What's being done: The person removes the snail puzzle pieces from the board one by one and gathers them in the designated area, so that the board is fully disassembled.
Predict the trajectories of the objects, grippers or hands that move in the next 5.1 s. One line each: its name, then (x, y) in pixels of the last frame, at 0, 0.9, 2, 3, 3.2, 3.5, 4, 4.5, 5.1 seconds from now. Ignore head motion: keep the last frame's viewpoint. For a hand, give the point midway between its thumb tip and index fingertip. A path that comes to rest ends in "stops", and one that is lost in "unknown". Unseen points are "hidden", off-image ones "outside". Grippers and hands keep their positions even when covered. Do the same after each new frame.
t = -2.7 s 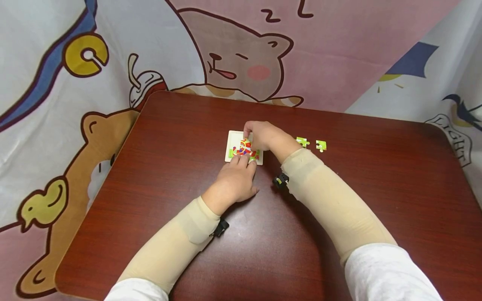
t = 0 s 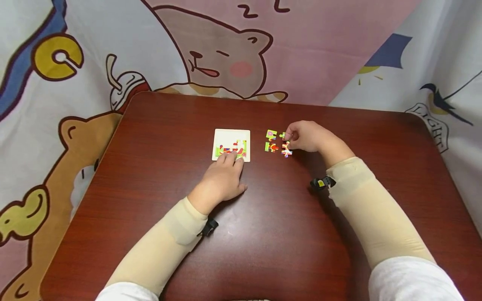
green, white and red edge puzzle piece: (241, 145) (241, 145) (241, 144) (240, 144) (240, 143) (244, 140) (285, 143) (300, 149) (306, 153)
right hand: (294, 143) (268, 138) (245, 147) (245, 143) (245, 141) (252, 137) (292, 140) (305, 146) (312, 150)

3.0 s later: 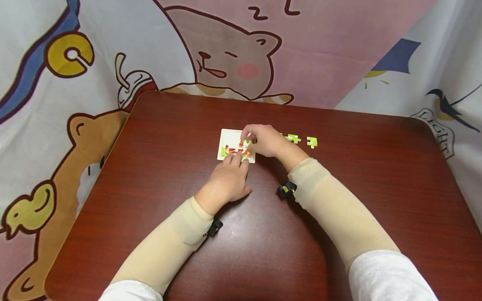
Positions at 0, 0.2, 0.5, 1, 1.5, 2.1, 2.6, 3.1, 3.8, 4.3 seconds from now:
green, white and red edge puzzle piece: (246, 145) (247, 144) (251, 140) (291, 145) (306, 151) (312, 155) stops
right hand: (251, 144) (251, 142) (258, 138) (298, 142) (310, 148) (318, 152) (301, 142) (247, 147) (233, 149) (234, 148)

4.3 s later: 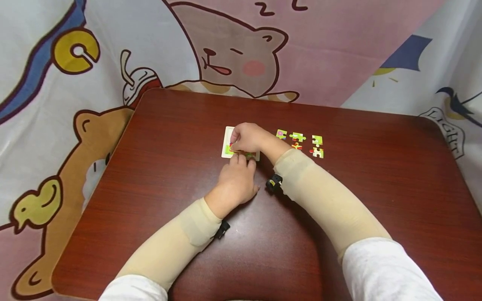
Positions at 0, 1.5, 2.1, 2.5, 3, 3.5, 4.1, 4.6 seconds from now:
green corner puzzle piece with purple and red marks: (229, 149) (240, 140) (275, 153) (281, 163) (280, 165) stops
right hand: (238, 147) (249, 135) (280, 149) (288, 160) (287, 162) (270, 148) (246, 151) (247, 152)

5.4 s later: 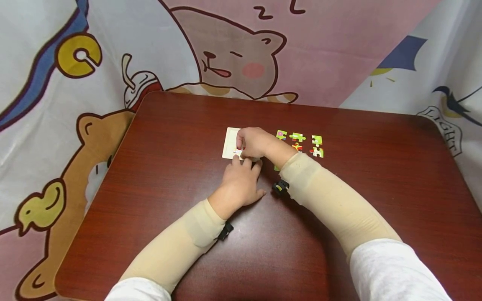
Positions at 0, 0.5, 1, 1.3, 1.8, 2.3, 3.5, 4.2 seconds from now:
striped snail body edge puzzle piece: (239, 151) (239, 149) (246, 142) (271, 148) (298, 167) (299, 167) hidden hidden
right hand: (247, 152) (246, 151) (250, 141) (272, 143) (298, 162) (302, 162) (260, 150) (256, 154)

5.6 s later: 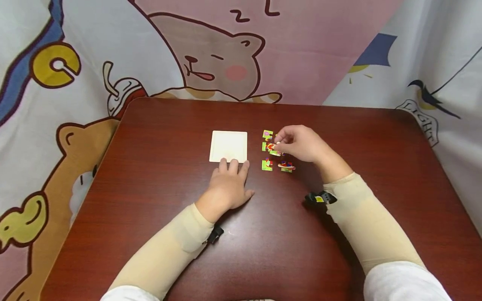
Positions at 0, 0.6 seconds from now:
green corner puzzle piece with orange and red marks: (276, 150) (308, 167)
right hand: (281, 147) (313, 164)

